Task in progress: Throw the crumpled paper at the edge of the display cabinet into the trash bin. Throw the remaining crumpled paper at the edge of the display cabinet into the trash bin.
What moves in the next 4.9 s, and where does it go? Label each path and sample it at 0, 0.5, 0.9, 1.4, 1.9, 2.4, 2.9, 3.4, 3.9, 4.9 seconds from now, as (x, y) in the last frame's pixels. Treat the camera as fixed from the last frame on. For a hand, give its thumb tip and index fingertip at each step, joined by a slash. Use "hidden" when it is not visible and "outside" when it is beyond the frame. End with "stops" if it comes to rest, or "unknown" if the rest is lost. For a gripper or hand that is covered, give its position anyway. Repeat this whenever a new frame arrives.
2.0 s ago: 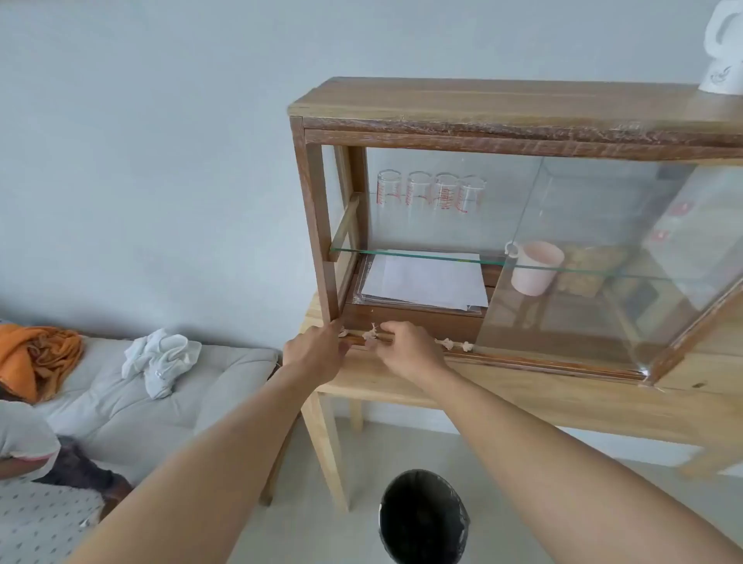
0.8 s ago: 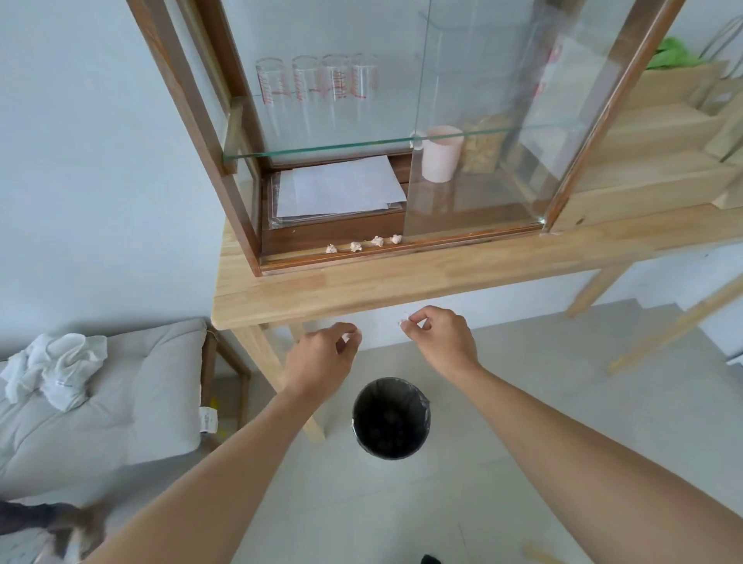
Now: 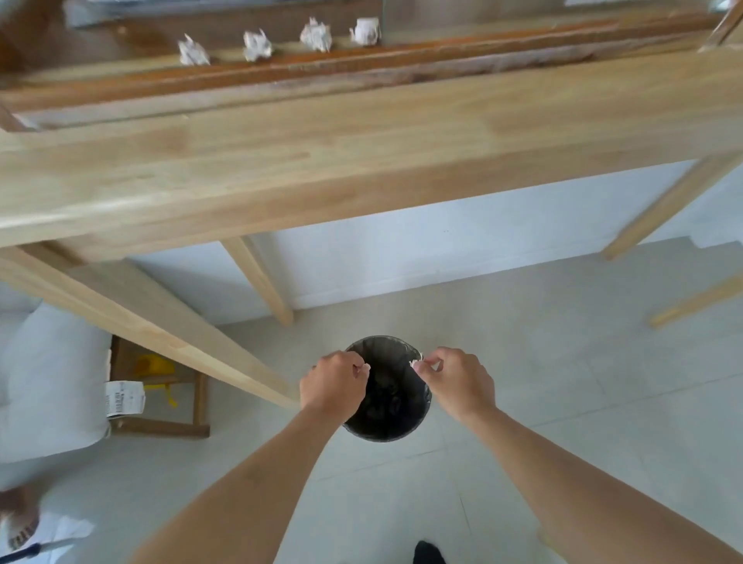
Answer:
small crumpled paper ball: (193, 52) (193, 52) (193, 52) (193, 52) (193, 52) (163, 64) (172, 108) (319, 299) (331, 332) hidden
small crumpled paper ball: (257, 45) (257, 45) (257, 45) (257, 45) (257, 45) (256, 39) (321, 73) (429, 257) (411, 345) hidden
left hand: (362, 362)/(362, 372) (370, 372)/(360, 345) (390, 330)/(369, 286) (367, 183)/(354, 150) (187, 27)/outside (179, 18)/(188, 21) (196, 73)/(205, 87) (331, 291)/(340, 291) (334, 328)/(344, 326) (346, 297)/(334, 258)
right hand: (417, 359)/(424, 368) (430, 363)/(438, 357) (454, 311)/(461, 301) (457, 169)/(458, 191) (268, 11)/(287, 17) (248, 16)/(263, 44) (316, 55)/(333, 97) (427, 257)/(428, 271) (412, 340)/(416, 349) (427, 299)/(433, 293)

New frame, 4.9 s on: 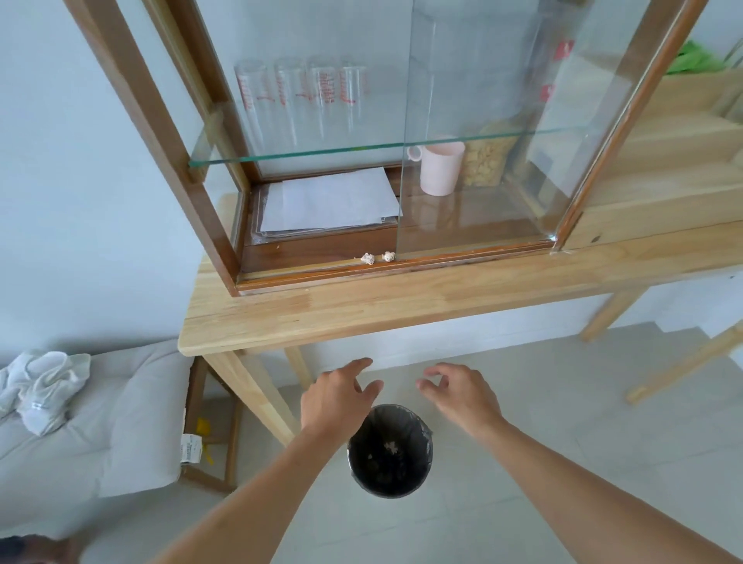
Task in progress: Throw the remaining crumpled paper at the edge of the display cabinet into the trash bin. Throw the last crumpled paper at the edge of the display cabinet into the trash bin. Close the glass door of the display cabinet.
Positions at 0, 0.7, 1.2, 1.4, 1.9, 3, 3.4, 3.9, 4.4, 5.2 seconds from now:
small crumpled paper ball: (368, 259) (368, 259) (368, 259) (373, 261) (388, 320) hidden hidden hidden hidden hidden
small crumpled paper ball: (388, 257) (388, 257) (388, 257) (395, 263) (420, 311) hidden hidden hidden hidden hidden
sliding glass cabinet door: (505, 122) (505, 122) (505, 122) (505, 122) (505, 122) (505, 122) (505, 122) (505, 122) (505, 122) (512, 143)
left hand: (378, 375)/(370, 353) (361, 283)/(352, 262) (366, 259)/(364, 249) (367, 260)/(365, 255) (384, 317)/(382, 317) (368, 395)/(365, 385) (373, 389)/(366, 373) (366, 320)/(355, 299) (237, 277)/(152, 256) (268, 249)/(167, 182)
right hand: (418, 377)/(423, 373) (391, 277)/(389, 268) (390, 260)/(385, 253) (395, 264)/(391, 260) (421, 316)/(418, 313) (419, 389)/(423, 381) (429, 372)/(435, 363) (444, 301)/(440, 307) (473, 220)/(485, 168) (472, 175)/(491, 62)

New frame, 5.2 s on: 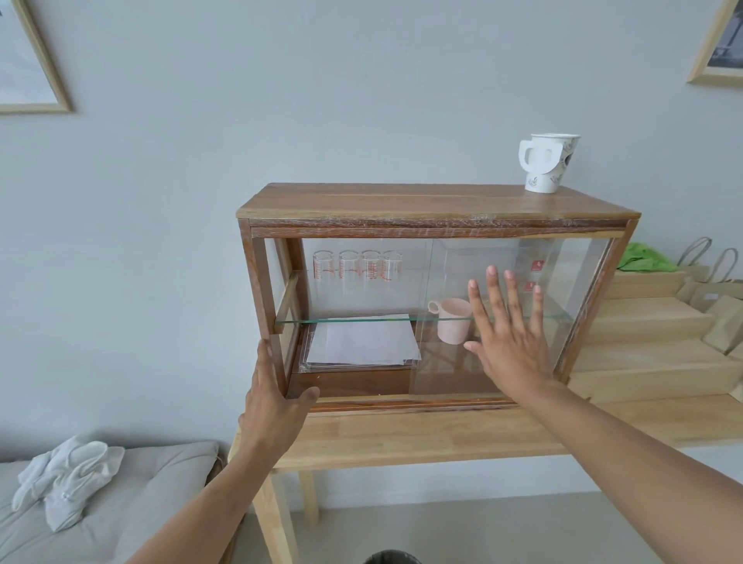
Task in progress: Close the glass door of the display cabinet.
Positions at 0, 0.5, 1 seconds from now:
sliding glass cabinet door: (504, 320) (433, 320) (353, 322)
right hand: (473, 343)/(481, 280) (407, 344)/(406, 279) (345, 342)/(338, 275)

